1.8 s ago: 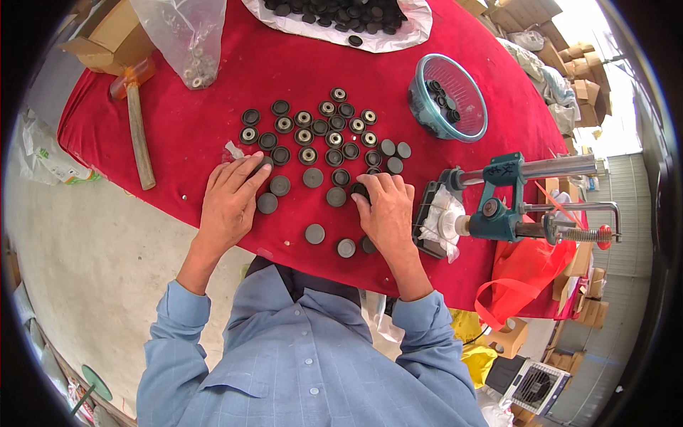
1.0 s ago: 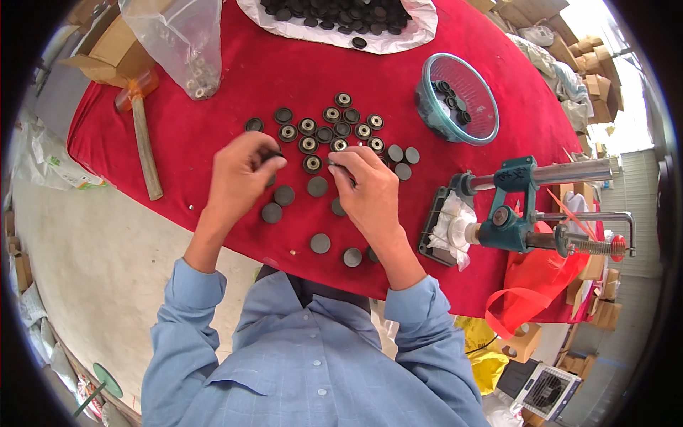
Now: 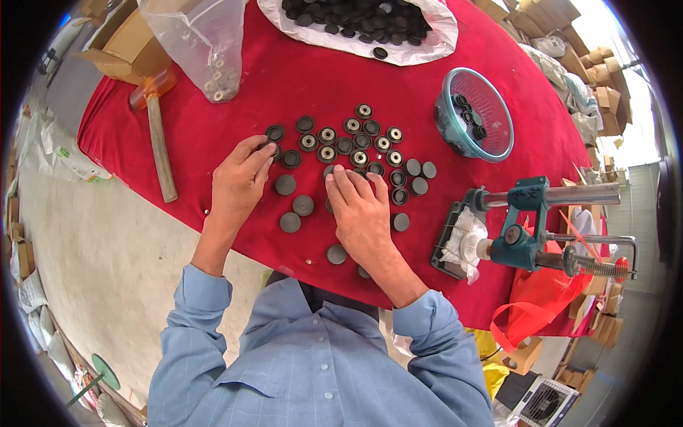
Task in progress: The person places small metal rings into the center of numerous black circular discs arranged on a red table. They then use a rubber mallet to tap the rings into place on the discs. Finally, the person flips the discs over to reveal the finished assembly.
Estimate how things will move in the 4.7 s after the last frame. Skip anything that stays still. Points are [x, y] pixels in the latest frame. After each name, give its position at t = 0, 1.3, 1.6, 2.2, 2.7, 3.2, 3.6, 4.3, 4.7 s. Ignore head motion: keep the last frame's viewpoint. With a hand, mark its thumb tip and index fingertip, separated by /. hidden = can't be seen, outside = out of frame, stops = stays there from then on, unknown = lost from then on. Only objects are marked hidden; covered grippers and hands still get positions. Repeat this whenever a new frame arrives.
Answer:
black disc cap: [364, 196] [364, 196] [353, 184] [333, 161] [317, 143] [325, 144] [332, 150] [332, 154] [330, 155]
black disc cap: hidden hidden hidden hidden hidden hidden [367, 202] [398, 154] [393, 156]
left hand: [268, 161]/[273, 146] [305, 168]/[308, 156] [349, 196]/[351, 178] [350, 202]/[357, 186] [309, 149]/[316, 132] [315, 152]/[322, 140] [315, 160]/[327, 149] [310, 172]/[329, 157] [312, 168]/[327, 153]
right hand: [337, 201]/[333, 176] [365, 157]/[367, 148] [360, 161]/[362, 148] [361, 161]/[360, 151] [360, 179]/[357, 157] [367, 185]/[362, 159] [369, 213]/[371, 194] [398, 154]/[401, 147] [396, 172]/[393, 154]

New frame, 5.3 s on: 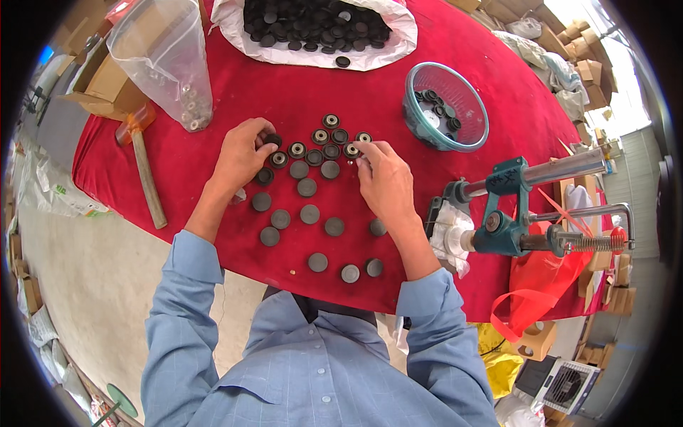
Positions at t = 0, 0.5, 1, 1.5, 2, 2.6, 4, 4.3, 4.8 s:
black disc cap: [272, 141] [280, 159] [280, 157] [280, 156] [280, 156] [274, 156] stops
black disc cap: hidden hidden [336, 136] [380, 137] [357, 145] [351, 151] stops
black disc cap: hidden hidden hidden hidden hidden hidden [377, 134] [363, 137] [362, 139]
black disc cap: [246, 154] [246, 154] [246, 154] [246, 154] [246, 154] [246, 154] [293, 148] [295, 147] [288, 144]
left hand: [272, 147]/[272, 130] [275, 162]/[282, 153] [276, 169]/[279, 159] [279, 173]/[285, 157] [279, 174]/[284, 154] [235, 157]/[234, 141] [296, 155]/[299, 146] [290, 153]/[294, 142] [287, 151]/[291, 139]
right hand: [359, 163]/[356, 146] [331, 155]/[331, 143] [334, 158]/[330, 142] [374, 141]/[374, 130] [360, 148]/[358, 136] [357, 170]/[352, 149] [374, 135]/[376, 128] [366, 144]/[363, 136] [363, 163]/[361, 148]

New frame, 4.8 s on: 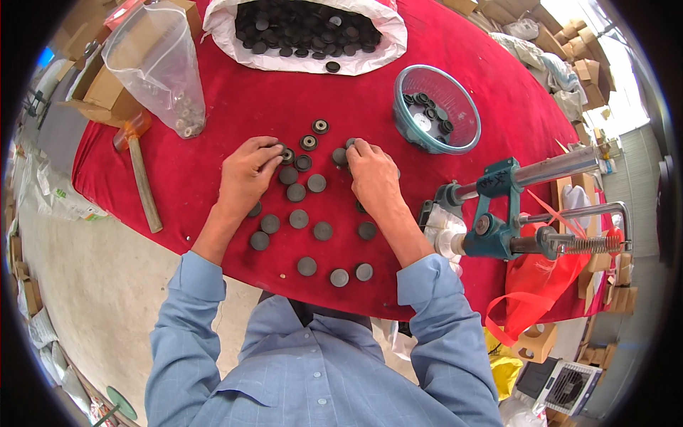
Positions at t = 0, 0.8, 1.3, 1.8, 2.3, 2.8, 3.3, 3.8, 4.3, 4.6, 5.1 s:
black disc cap: [303, 163] [303, 163] [329, 133] [307, 141] [307, 145] [306, 147] stops
black disc cap: [258, 184] [258, 184] [259, 186] [253, 178] [279, 103] [320, 123] stops
bunch of black disc caps: [364, 196] [364, 196] [364, 196] [364, 196] [364, 196] [364, 196] [364, 196] [357, 183] [343, 195] [341, 206] [393, 156]
left hand: [278, 157]/[281, 145] [249, 162]/[264, 142] [258, 191]/[254, 172] [259, 182]/[253, 169] [274, 110]/[278, 97] [314, 129]/[322, 120] [313, 143]/[321, 127] [269, 129]/[273, 111] [222, 212]/[221, 197] [256, 240]/[244, 210] [310, 278]/[299, 235]
right hand: [354, 167]/[352, 153] [317, 160]/[316, 147] [323, 142]/[325, 130] [314, 146]/[309, 137] [308, 168]/[307, 157] [395, 176]/[393, 163] [389, 219]/[392, 205] [339, 202]/[352, 191] [325, 210]/[335, 195] [337, 227]/[328, 206] [335, 235]/[327, 212]

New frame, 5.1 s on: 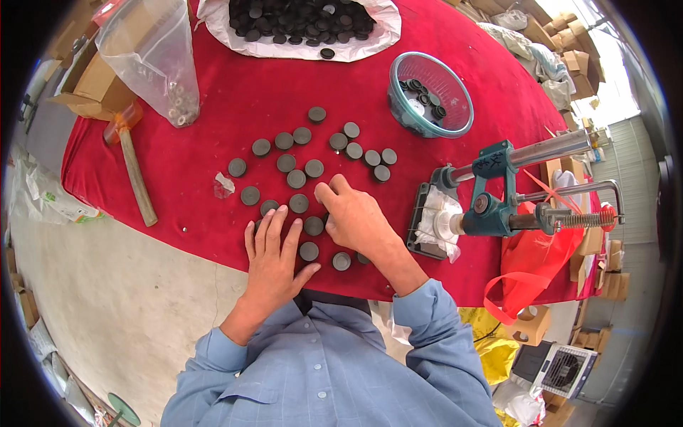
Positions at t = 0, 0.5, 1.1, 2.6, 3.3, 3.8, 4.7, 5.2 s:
flat-topped black disc: [299, 203] [297, 177] hidden hidden hidden hidden hidden hidden
flat-topped black disc: [308, 251] [315, 226] [307, 216] hidden hidden hidden hidden hidden
flat-topped black disc: [363, 257] [363, 257] [349, 236] hidden hidden hidden hidden hidden
black disc cap: [237, 168] [237, 168] [252, 164] hidden hidden hidden hidden hidden
bunch of black disc caps: [391, 139] [440, 91] hidden hidden hidden hidden hidden hidden
left hand: [310, 265]/[298, 220] [319, 239]/[312, 193] [299, 230]/[254, 161] [353, 231]/[364, 192] [354, 190]/[353, 151] [338, 167]/[335, 129] [243, 114]/[241, 86] [307, 168]/[315, 141]
right hand: [333, 220]/[324, 197] [437, 98]/[441, 86] [322, 236]/[387, 184] [390, 262]/[392, 248] [380, 264]/[382, 255] stops

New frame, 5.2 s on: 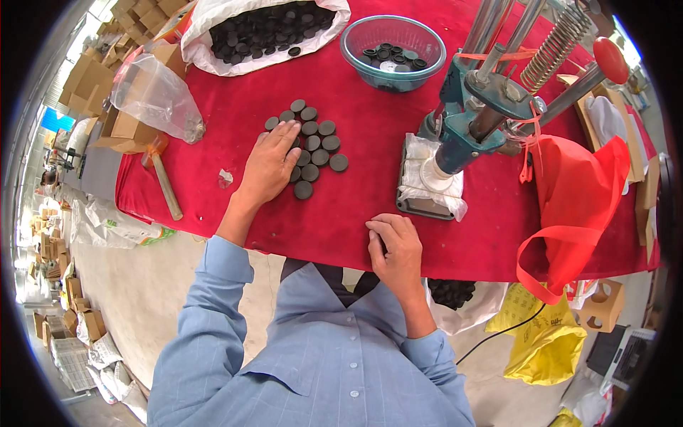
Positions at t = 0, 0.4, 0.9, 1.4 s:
left hand: [293, 150]/[295, 125] [293, 143]/[300, 125] [316, 162]/[319, 144] [265, 181]/[260, 161]

